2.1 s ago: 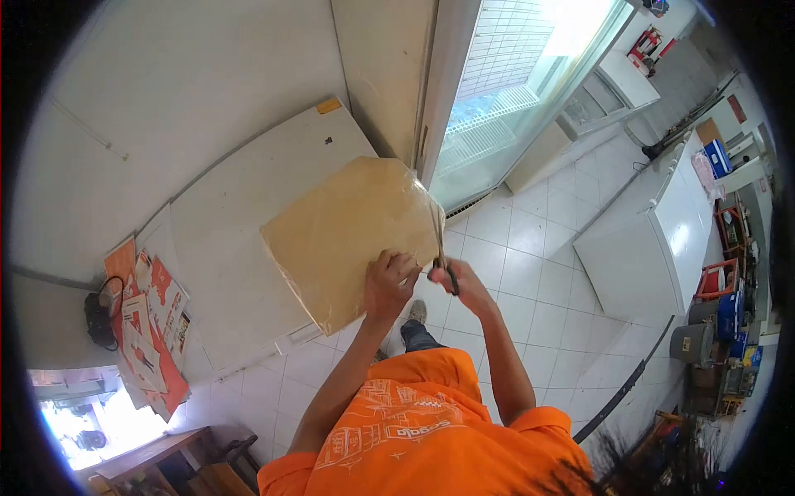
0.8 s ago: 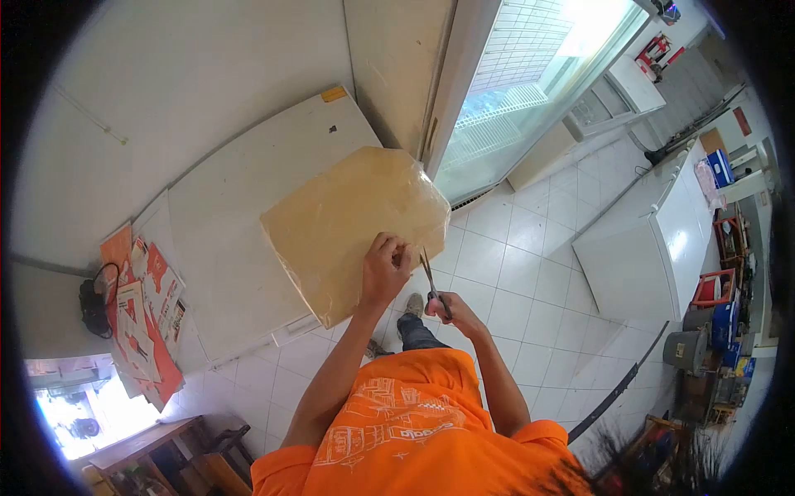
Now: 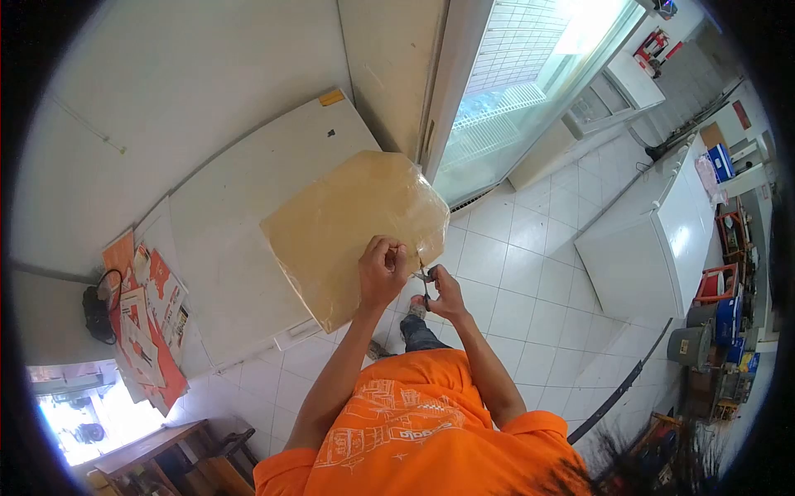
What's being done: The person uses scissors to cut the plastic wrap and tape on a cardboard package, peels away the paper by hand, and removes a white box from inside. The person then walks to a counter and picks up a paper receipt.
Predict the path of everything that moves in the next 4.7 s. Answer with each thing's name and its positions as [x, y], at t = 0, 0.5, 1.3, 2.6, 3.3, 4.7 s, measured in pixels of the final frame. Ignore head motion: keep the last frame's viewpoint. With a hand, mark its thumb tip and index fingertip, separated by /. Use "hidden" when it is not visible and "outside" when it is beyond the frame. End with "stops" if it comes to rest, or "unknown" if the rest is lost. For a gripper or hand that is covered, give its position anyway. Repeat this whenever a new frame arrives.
black-handled scissors: [426, 283] [422, 277] [430, 279] [454, 269] [451, 260] [446, 262]
brown paper-wrapped package: [355, 236] [356, 237] [354, 234] [366, 226] [369, 221] [362, 220]
clear plastic wrap: [364, 228] [366, 229] [366, 228] [380, 218] [382, 215] [372, 214]
left hand: [402, 248]/[399, 249] [401, 251]/[403, 250] [411, 273]/[415, 253] [406, 263]/[406, 257] [407, 260]/[409, 256] [391, 272]/[404, 268]
right hand: [411, 300]/[430, 277] [409, 294]/[432, 269] [422, 295]/[449, 273] [470, 283]/[479, 261] [467, 268]/[474, 245] [464, 269]/[468, 246]

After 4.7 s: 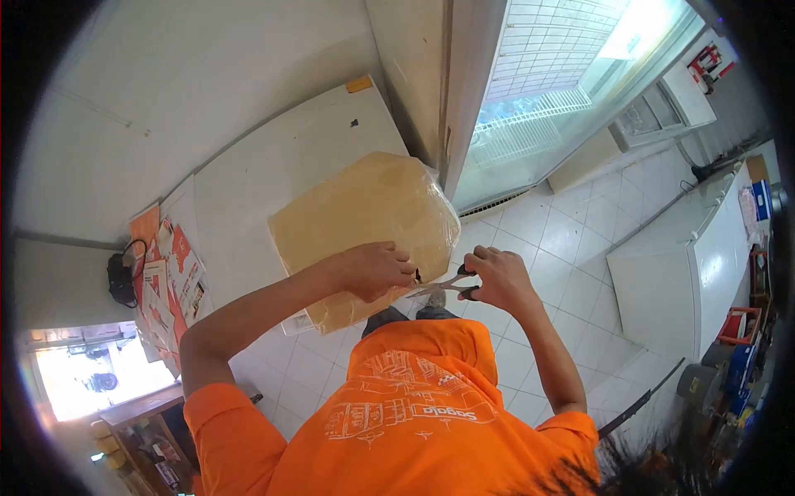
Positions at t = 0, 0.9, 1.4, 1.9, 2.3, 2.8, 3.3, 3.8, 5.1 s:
black-handled scissors: [446, 285] [418, 295] [417, 304] [429, 319] [446, 361] [409, 368] [396, 369] [394, 364] [435, 358]
brown paper-wrapped package: [363, 232] [347, 244] [351, 242] [353, 244] stops
clear plastic wrap: [374, 226] [360, 238] [361, 235] [361, 237] [358, 238] [348, 242] [348, 238] [358, 232] [346, 207]
left hand: [386, 289]/[401, 287] [363, 308]/[384, 301] [368, 301]/[369, 292] [323, 322]/[342, 307] [314, 322]/[330, 315] [306, 324]/[305, 312] [311, 319]/[310, 309] [320, 256]/[299, 256] [306, 195]/[305, 193]
right hand: [464, 296]/[472, 271] [429, 310]/[439, 284] [429, 316]/[440, 294] [435, 337]/[456, 319] [441, 373]/[466, 369] [402, 377]/[428, 377] [391, 381]/[414, 381] [391, 377]/[414, 374] [419, 369]/[447, 375]

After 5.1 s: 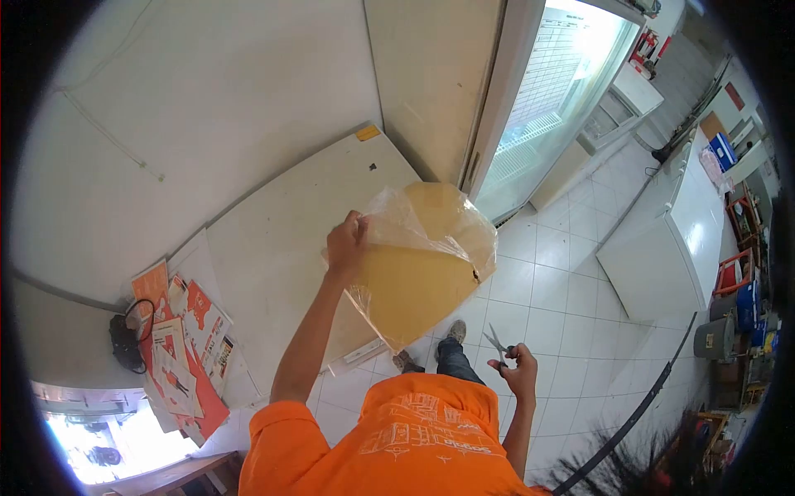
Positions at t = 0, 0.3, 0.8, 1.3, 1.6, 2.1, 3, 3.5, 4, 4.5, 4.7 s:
black-handled scissors: [501, 348] [511, 336] [519, 316] [494, 291] [483, 302] [487, 281] [494, 256] [499, 244] [499, 249] [502, 231] [493, 215]
brown paper-wrapped package: [410, 263] [414, 261] [419, 260] [422, 257] [419, 259] [426, 258] [428, 251] [430, 252] [418, 260] stops
clear plastic wrap: [404, 227] [413, 213] [427, 203] [437, 208] [420, 202] [428, 202] [419, 184] [412, 167] [461, 198] [457, 180] [464, 193]
left hand: [368, 218]/[362, 220] [385, 188]/[380, 189] [403, 179]/[397, 178] [451, 240]/[410, 191] [467, 253]/[470, 235] [474, 244]/[472, 242] [468, 223]/[477, 216] [471, 188]/[471, 179] [442, 200]/[443, 186] [452, 184]/[445, 172] [449, 187]/[448, 177]
right hand: [488, 363]/[515, 360] [497, 351]/[523, 348] [502, 330]/[523, 323] [481, 303]/[481, 313] [482, 308]/[468, 331] [497, 276]/[476, 302] [497, 251]/[490, 275] [496, 237]/[497, 265] [492, 251]/[497, 276] [488, 239]/[508, 222] [483, 226]/[504, 208]

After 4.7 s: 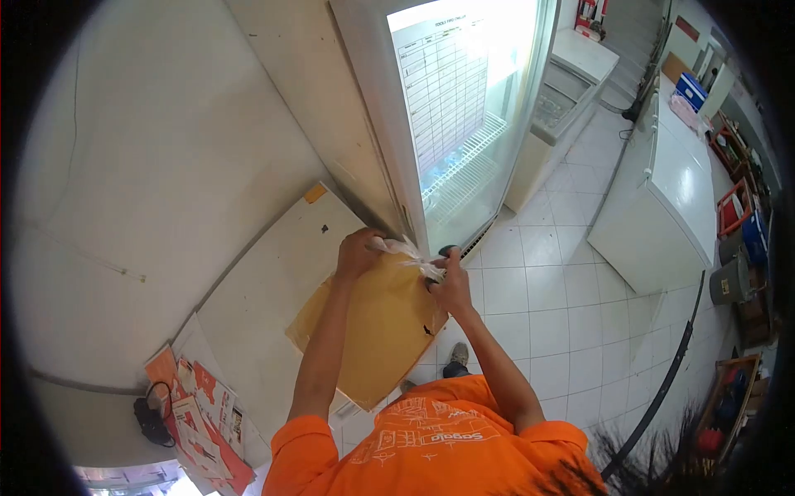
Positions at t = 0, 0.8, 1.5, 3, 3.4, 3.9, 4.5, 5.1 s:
black-handled scissors: [434, 264] [434, 266] [436, 261] [457, 274] [486, 312] [429, 276] [455, 267] [462, 283]
clear plastic wrap: [400, 249] [387, 236] [401, 247] [364, 231] [369, 238] [350, 232] [294, 356] [303, 356]
left hand: [385, 246]/[383, 235] [386, 240]/[373, 227] [401, 241]/[399, 232] [362, 235]/[356, 238] [371, 246]/[362, 244] [339, 326]/[334, 318] [329, 377]/[323, 372] [323, 375]/[316, 369]
right hand: [426, 278]/[443, 255] [426, 275]/[442, 255] [437, 276]/[462, 266] [446, 289]/[469, 292] [468, 323]/[487, 328] [431, 296]/[447, 270] [457, 278]/[463, 257] [454, 290]/[468, 275]

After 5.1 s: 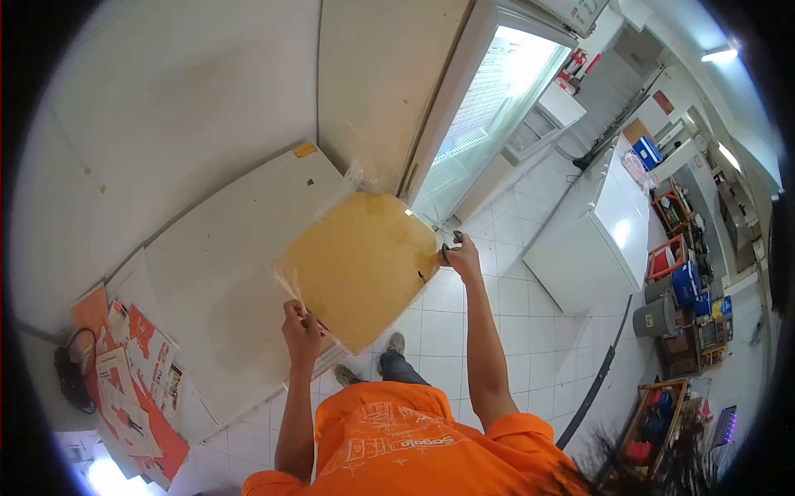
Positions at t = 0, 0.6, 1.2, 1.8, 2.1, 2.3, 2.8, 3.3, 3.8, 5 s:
black-handled scissors: [447, 244] [448, 245] [451, 247] [450, 253] [455, 251] [449, 249] [451, 262] [462, 268] [438, 255] [401, 254]
left hand: [310, 313]/[302, 305] [308, 315]/[300, 305] [307, 315]/[300, 306] [309, 316]/[300, 306] [308, 314]/[300, 306] [309, 310]/[303, 306] [307, 315]/[301, 306] [294, 304]/[294, 306] [283, 292]/[270, 292] [291, 286]/[285, 297]
right hand: [441, 249]/[453, 238] [442, 252]/[453, 240] [441, 264]/[452, 255] [444, 267]/[457, 255] [443, 255]/[455, 251] [441, 259]/[454, 246] [443, 275]/[454, 269] [447, 269]/[451, 275] [422, 266]/[445, 248] [396, 262]/[412, 240]

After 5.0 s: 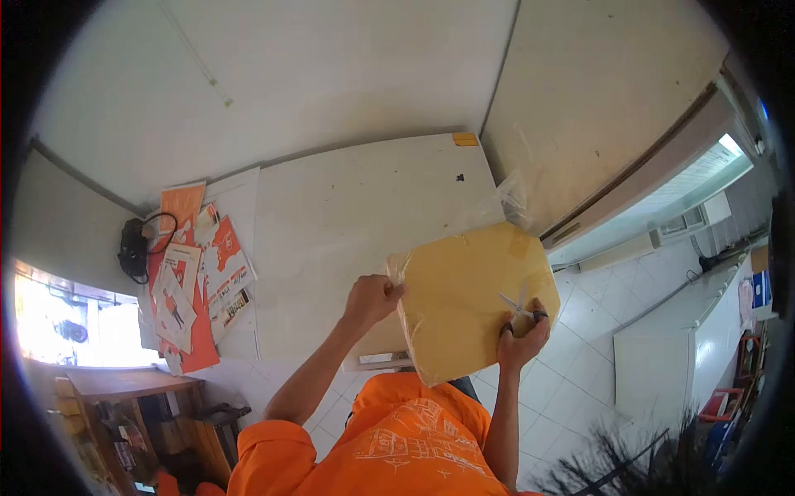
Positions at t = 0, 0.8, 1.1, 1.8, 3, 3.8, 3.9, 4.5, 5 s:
brown paper-wrapped package: [472, 298] [467, 297] [455, 300] [456, 304] [466, 299] [461, 303] stops
clear plastic wrap: [400, 285] [402, 307] [395, 317] [401, 319] [395, 296] [401, 324] [402, 324] [400, 324] [398, 333]
left hand: [398, 292]/[387, 298] [395, 270]/[394, 250] [400, 278]/[382, 264] [398, 273]/[391, 264] [385, 266]/[396, 257] [401, 323]/[398, 314] [407, 336]/[406, 332] [410, 348]/[405, 338] [428, 385]/[418, 370]

